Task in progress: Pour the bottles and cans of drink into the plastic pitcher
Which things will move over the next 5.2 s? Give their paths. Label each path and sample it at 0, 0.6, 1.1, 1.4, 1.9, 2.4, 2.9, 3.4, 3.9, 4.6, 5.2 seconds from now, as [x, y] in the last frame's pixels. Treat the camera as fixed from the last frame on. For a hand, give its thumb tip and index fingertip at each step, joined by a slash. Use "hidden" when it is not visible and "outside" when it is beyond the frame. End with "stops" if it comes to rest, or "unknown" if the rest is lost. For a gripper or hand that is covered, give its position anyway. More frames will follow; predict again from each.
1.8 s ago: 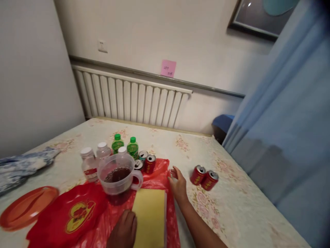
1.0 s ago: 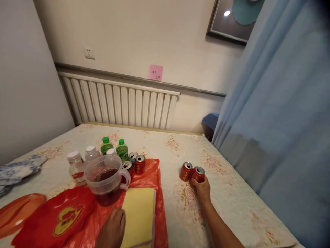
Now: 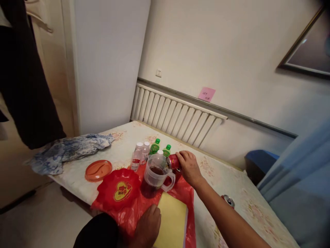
red drink can: [174, 162] [171, 161] [170, 161] [170, 161] [172, 161] [191, 169] [187, 171] [187, 172] [187, 172] [187, 172] hidden
red drink can: [227, 203] [227, 203] [227, 203] [227, 203] [227, 203] [227, 203] [227, 203] [227, 203] [225, 204] [214, 195] [178, 166]
right hand: [179, 162]/[175, 153] [175, 159]/[170, 153] [175, 159]/[169, 153] [174, 160]/[169, 153] [177, 163]/[173, 154] [189, 173]/[191, 168] [184, 176]/[187, 170] [223, 213]/[229, 212] [222, 209]/[227, 202] [209, 199]/[213, 192] [186, 172]/[182, 158]

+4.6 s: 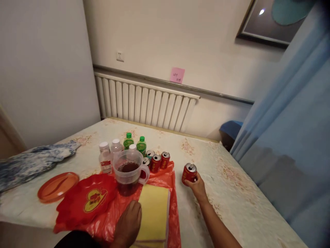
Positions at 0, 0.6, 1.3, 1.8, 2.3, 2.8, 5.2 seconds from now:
red drink can: [189, 174] [147, 159] [138, 157] [135, 158] [135, 158] [134, 158] hidden
right hand: [185, 180]/[189, 172] [158, 163]/[151, 150] [145, 155]/[137, 148] [141, 154]/[135, 149] stops

